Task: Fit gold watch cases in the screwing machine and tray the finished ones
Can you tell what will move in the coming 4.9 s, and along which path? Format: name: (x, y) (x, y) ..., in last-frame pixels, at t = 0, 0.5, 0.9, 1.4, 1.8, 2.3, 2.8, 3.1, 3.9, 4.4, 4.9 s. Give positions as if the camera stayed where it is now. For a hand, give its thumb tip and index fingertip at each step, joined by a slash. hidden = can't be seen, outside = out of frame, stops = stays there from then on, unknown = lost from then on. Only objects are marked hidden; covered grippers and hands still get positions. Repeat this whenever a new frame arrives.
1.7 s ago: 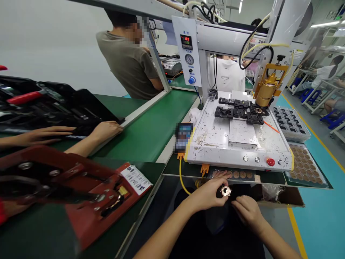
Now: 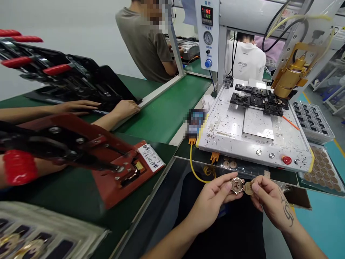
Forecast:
gold watch case: (237, 186) (239, 188) (240, 189) (241, 187) (237, 183) (229, 186) (216, 186) (204, 173) (140, 168) (136, 165) (118, 181)
gold watch case: (131, 176) (131, 176) (131, 176) (131, 176) (131, 176) (131, 176) (131, 176) (131, 176) (119, 180) (119, 176) hidden
round brown case back: (249, 188) (240, 189) (240, 190) (241, 187) (237, 183) (229, 185) (217, 185) (204, 173) (142, 167) hidden hidden
left hand: (234, 182)/(239, 174) (236, 187)/(242, 176) (238, 189)/(244, 177) (241, 193)/(244, 180) (236, 189)/(233, 168) (230, 187)/(228, 188) (211, 195)/(210, 189) (49, 177)/(47, 206) (101, 187)/(98, 190) (125, 183)/(128, 173) unknown
right hand: (252, 183)/(254, 192) (244, 186)/(247, 194) (244, 187)/(247, 195) (244, 188)/(248, 194) (239, 185)/(239, 186) (231, 184)/(231, 186) (222, 195)/(212, 181) (208, 183)/(204, 167) (144, 174)/(141, 166) (134, 172)/(136, 166) (118, 187)/(122, 179)

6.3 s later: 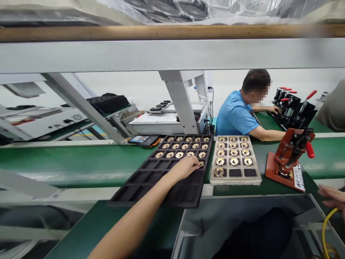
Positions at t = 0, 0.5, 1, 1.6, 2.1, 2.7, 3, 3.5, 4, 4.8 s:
gold watch case: (201, 164) (206, 166) (216, 168) hidden hidden hidden hidden hidden hidden hidden
gold watch case: (219, 173) (221, 170) (265, 171) outside hidden hidden hidden hidden hidden hidden
left hand: (205, 165)/(202, 168) (223, 174)/(217, 172) (265, 166)/(269, 165) outside unknown

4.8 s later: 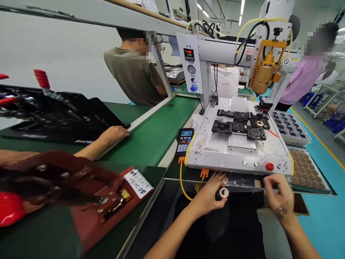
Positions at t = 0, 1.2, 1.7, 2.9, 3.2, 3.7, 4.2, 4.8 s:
gold watch case: (224, 193) (225, 187) (222, 193) (223, 199) (224, 201) (227, 202) (228, 204) (227, 201)
round brown case back: hidden hidden (243, 187) (238, 199) (232, 201) (227, 202) (228, 204) (227, 201)
left hand: (222, 199)/(226, 190) (224, 193)/(226, 186) (227, 201)/(223, 189) (219, 199)/(225, 188) (220, 200)/(226, 188) (223, 202)/(228, 190) (224, 203)/(230, 191) (227, 208)/(230, 193)
right hand: (265, 179)/(265, 181) (244, 198)/(240, 198) (244, 186)/(242, 183) (241, 194)/(245, 202) (236, 197)/(239, 205) (231, 198)/(235, 206) (231, 199)/(234, 206) (231, 201)/(234, 210)

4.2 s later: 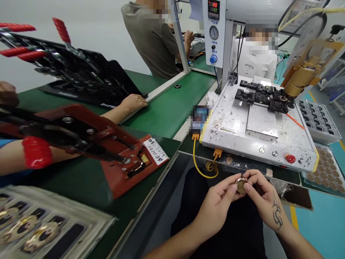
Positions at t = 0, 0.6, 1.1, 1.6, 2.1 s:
gold watch case: (241, 186) (240, 183) (237, 179) (230, 181) (222, 183)
round brown case back: (241, 187) (240, 183) (237, 179) (230, 181) (222, 184)
left hand: (239, 185)/(244, 174) (241, 190)/(243, 176) (234, 184)/(232, 166) (231, 188)/(230, 185) (221, 185)/(221, 186)
right hand: (245, 183)/(247, 190) (245, 185)/(247, 194) (239, 181)/(241, 184) (232, 182)/(233, 183) (225, 193)/(217, 178)

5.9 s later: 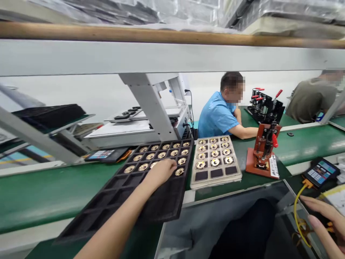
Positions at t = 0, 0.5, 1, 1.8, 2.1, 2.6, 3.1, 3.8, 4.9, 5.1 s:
gold watch case: (229, 160) (229, 159) (261, 162) hidden hidden hidden outside outside outside outside
left hand: (181, 166)/(180, 170) (231, 160)/(225, 161) (259, 161)/(258, 164) unknown

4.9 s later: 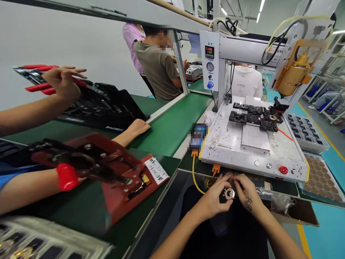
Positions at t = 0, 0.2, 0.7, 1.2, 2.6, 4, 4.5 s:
gold watch case: (229, 194) (228, 194) (227, 192) (230, 183) (232, 196) (231, 200) (232, 201)
left hand: (230, 204)/(232, 193) (227, 204)/(231, 193) (226, 202)/(230, 193) (231, 188)/(233, 181) (230, 196)/(236, 186) (230, 198)/(236, 189) (230, 199)/(237, 190)
right hand: (236, 183)/(231, 182) (231, 185)/(227, 178) (235, 197)/(230, 196) (251, 190)/(248, 190) (253, 199)/(256, 208) (252, 197)/(254, 208) (251, 197)/(253, 206)

